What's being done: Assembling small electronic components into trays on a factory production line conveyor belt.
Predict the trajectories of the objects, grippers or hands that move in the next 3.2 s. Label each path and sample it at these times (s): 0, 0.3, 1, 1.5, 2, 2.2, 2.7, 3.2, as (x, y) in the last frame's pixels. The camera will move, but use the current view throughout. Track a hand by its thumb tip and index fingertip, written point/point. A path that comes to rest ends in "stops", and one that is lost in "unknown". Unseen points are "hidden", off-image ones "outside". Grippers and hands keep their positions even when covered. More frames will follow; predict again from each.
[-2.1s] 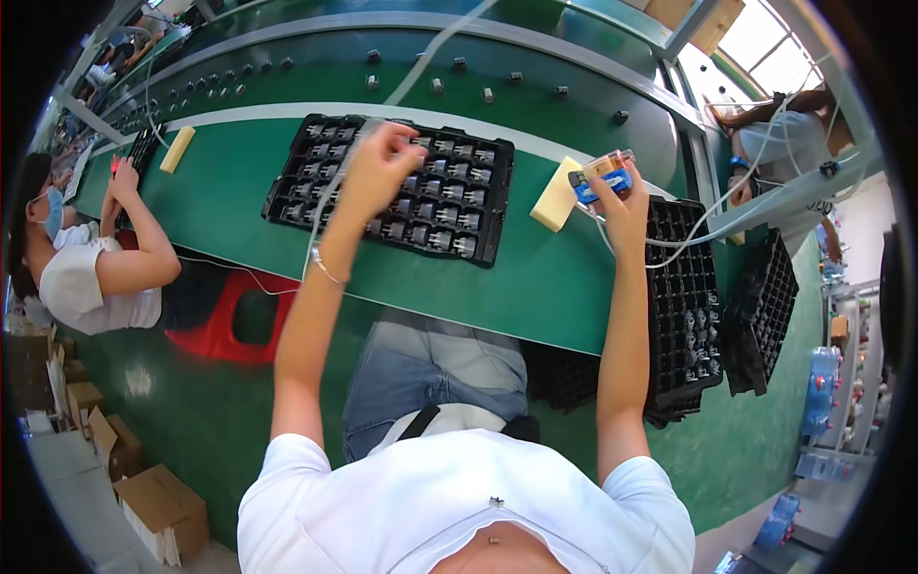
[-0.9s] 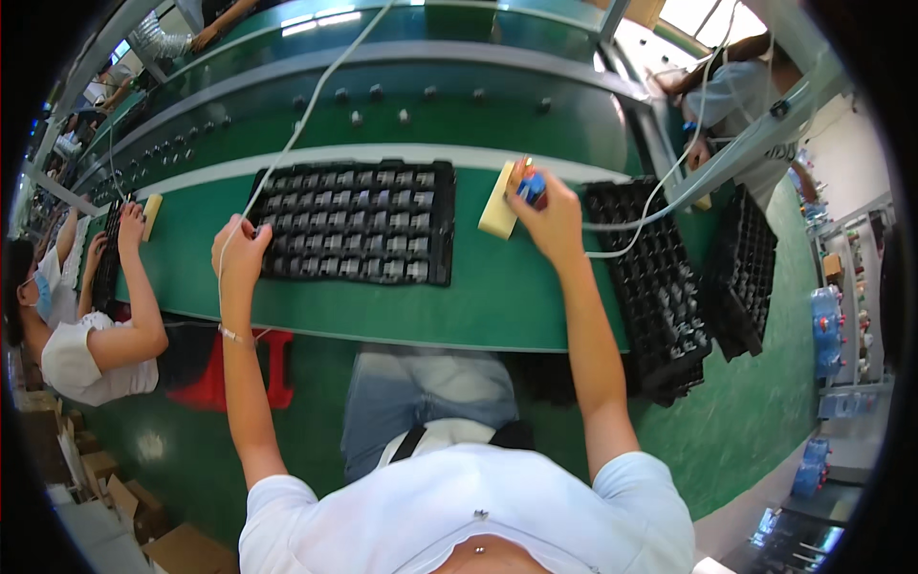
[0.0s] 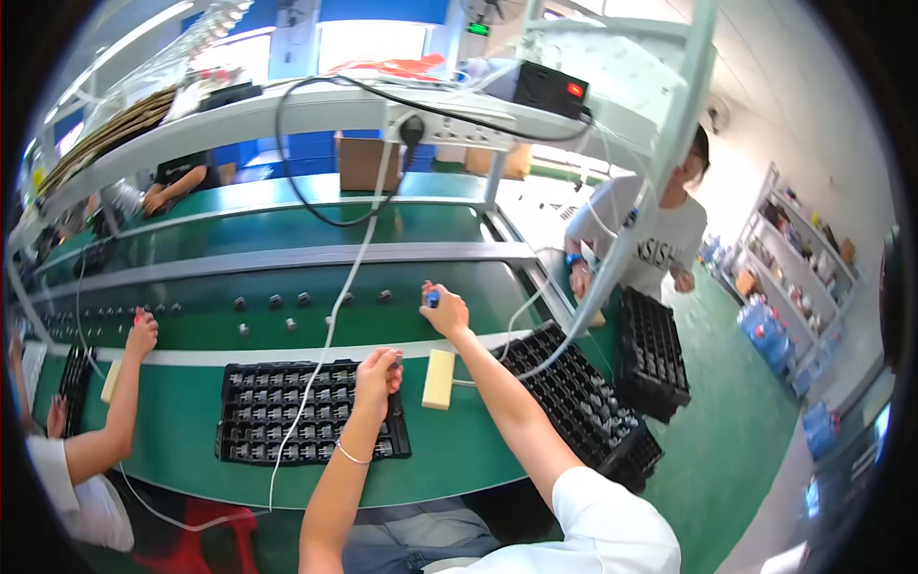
blue and clear handheld tester with cable: (432, 297) (448, 295) (455, 347) (450, 361) (462, 359) stops
small grey plug component: (393, 360) (403, 355) (432, 358) (430, 369) (445, 374) stops
left hand: (392, 350)/(398, 354) (398, 346)/(406, 347) (437, 367)/(432, 357) (439, 376)/(427, 370) (410, 355)/(414, 358) (415, 359)/(420, 364) unknown
right hand: (423, 307)/(435, 293) (438, 302)/(450, 291) (451, 340)/(441, 339) (449, 359)/(437, 356) (450, 370)/(459, 350) stops

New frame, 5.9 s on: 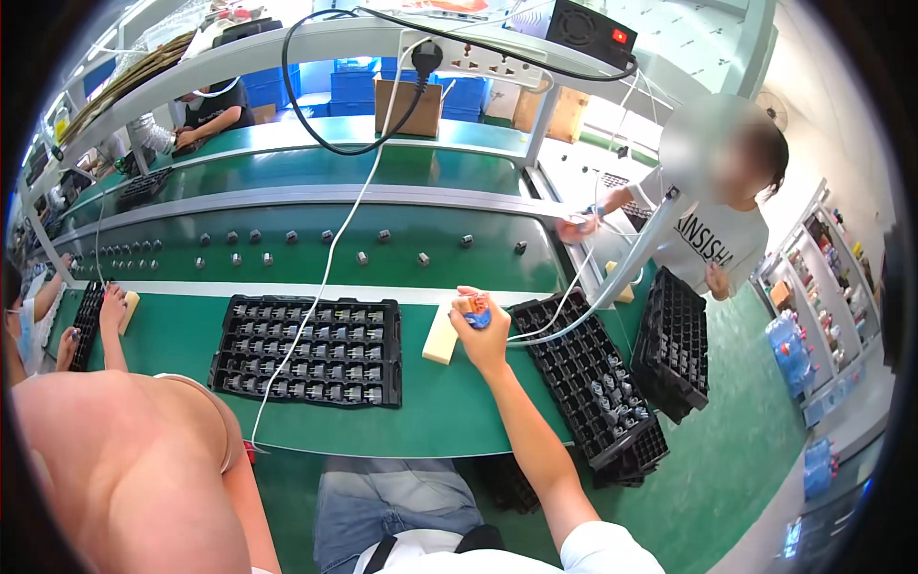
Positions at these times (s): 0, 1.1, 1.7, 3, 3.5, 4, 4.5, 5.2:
right hand: (456, 309)/(463, 292) (461, 311)/(468, 295) (456, 312)/(463, 295) (463, 312)/(470, 295) (470, 305)/(476, 291) (463, 312)/(471, 297) (452, 324)/(464, 312) (477, 296)/(472, 294)

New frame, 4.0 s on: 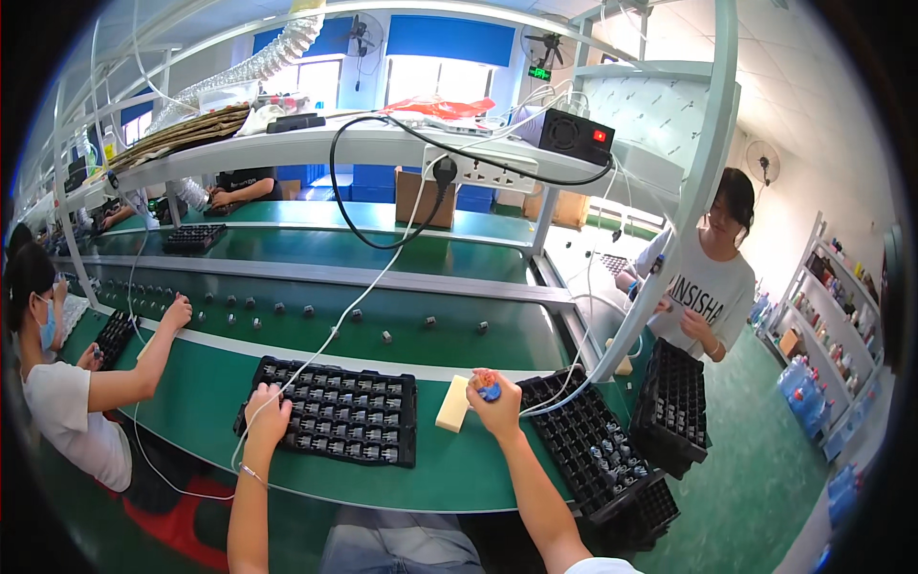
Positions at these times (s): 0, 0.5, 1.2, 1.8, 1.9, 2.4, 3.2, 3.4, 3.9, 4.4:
blue and clear handheld tester with cable: (488, 386) (477, 392) (482, 387) (474, 391) (465, 388) (467, 393) (488, 384) (479, 386) (472, 388) (470, 390)
left hand: (289, 405)/(276, 397) (278, 398)/(263, 394) (450, 395)/(456, 388) (447, 403)/(446, 394) (442, 399)/(442, 390) (445, 402)/(442, 397) (267, 396)/(247, 402) (279, 395)/(261, 400) (284, 396)/(269, 402) (278, 382)/(271, 387)
right hand: (471, 386)/(478, 373) (461, 397)/(472, 386) (483, 373)/(479, 373) (472, 380)/(466, 373) (466, 380)/(459, 375) (466, 389)/(455, 389) (473, 384)/(487, 367) (465, 392)/(478, 376) (460, 397)/(472, 381) (459, 399)/(471, 380)

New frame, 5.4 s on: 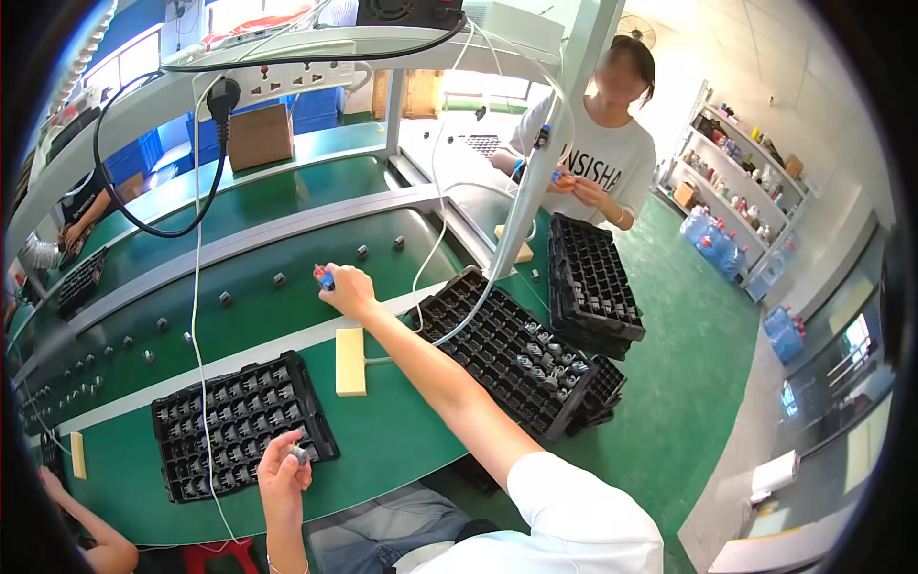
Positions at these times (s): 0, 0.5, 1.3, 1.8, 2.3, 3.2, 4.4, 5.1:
blue and clear handheld tester with cable: (326, 277) (328, 338) (351, 345) (346, 356) (353, 343) (358, 339) (332, 272) (322, 373)
small grey plug component: (298, 455) (311, 376) (317, 380) (325, 388) (325, 374) hidden hidden (276, 337)
small grey plug component: hidden hidden hidden hidden hidden (203, 466) (277, 458) (297, 403)
left hand: (290, 451)/(296, 438) (306, 385)/(300, 371) (327, 376)/(319, 369) (331, 384)/(317, 379) (306, 400)/(289, 391) (202, 465)/(193, 463) (276, 457)/(273, 439) (307, 410)/(297, 398)
right hand: (321, 293)/(330, 275) (314, 346)/(311, 325) (344, 347)/(334, 335) (339, 356)/(330, 354) (350, 345)/(340, 338) (349, 355)/(356, 330) (326, 287)/(334, 272) (310, 385)/(302, 374)

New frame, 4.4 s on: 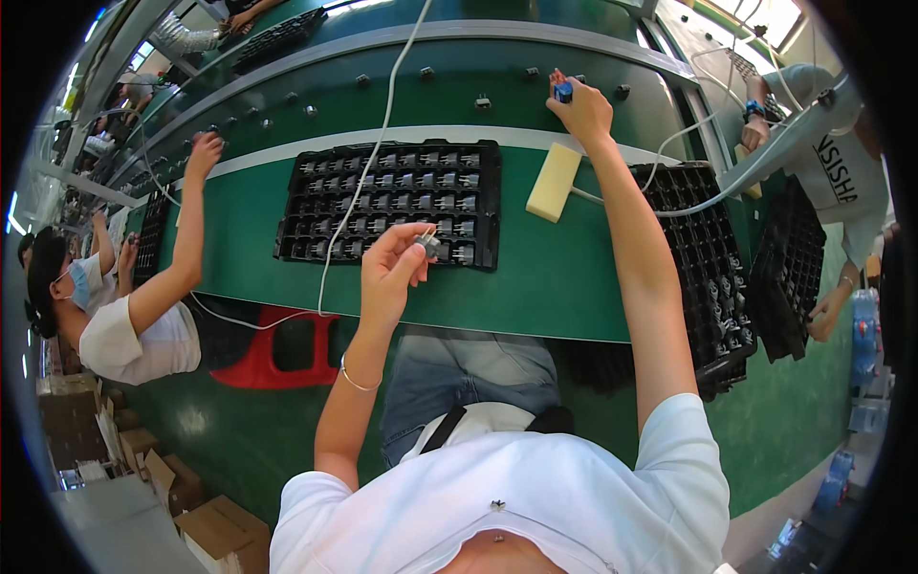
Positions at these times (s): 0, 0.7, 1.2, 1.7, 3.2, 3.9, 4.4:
blue and clear handheld tester with cable: (562, 89) (525, 178) (529, 184) (579, 164) (576, 91) (541, 179) (542, 188)
small grey plug component: (427, 247) (477, 200) (469, 215) hidden hidden (545, 106) (545, 106)
small grey plug component: hidden hidden hidden hidden (445, 232) (510, 193) hidden
left hand: (422, 246)/(428, 226) (489, 209)/(482, 193) (490, 216)/(475, 194) (319, 235)/(299, 252) (443, 238)/(441, 218) (506, 206)/(501, 192) (524, 194)/(512, 190)
right hand: (551, 100)/(565, 90) (506, 183)/(500, 170) (521, 184)/(506, 174) (557, 177)/(579, 148) (562, 103)/(575, 96) (527, 181)/(525, 169) (532, 186)/(526, 176)

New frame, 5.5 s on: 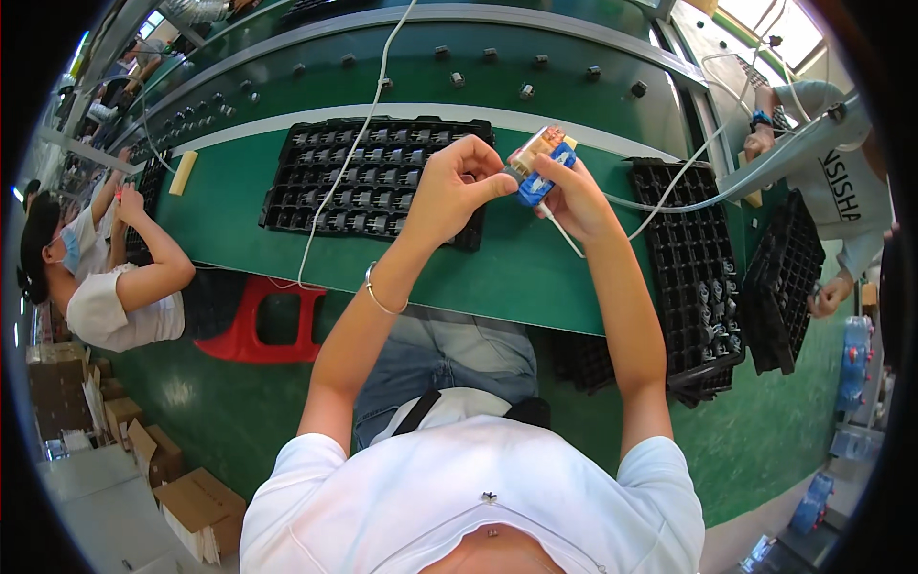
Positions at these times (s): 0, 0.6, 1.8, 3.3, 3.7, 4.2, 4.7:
blue and clear handheld tester with cable: (544, 164) (581, 148) (581, 117) (549, 164) (576, 154) (573, 154) (572, 143)
small grey plug component: (511, 172) hidden hidden hidden (529, 90) stops
small grey plug component: hidden hidden (411, 207) (516, 171) hidden hidden hidden
left hand: (514, 187)/(499, 170) (327, 212)/(303, 225) (412, 210)/(416, 201) (466, 206)/(441, 190) (348, 215)/(326, 225) (393, 209)/(380, 196) (412, 206)/(409, 195)
right hand: (538, 154)/(522, 151) (555, 157)/(577, 135) (558, 123)/(577, 115) (540, 167)/(532, 156) (554, 158)/(574, 136) (556, 162)/(574, 143) (554, 150)/(570, 131)

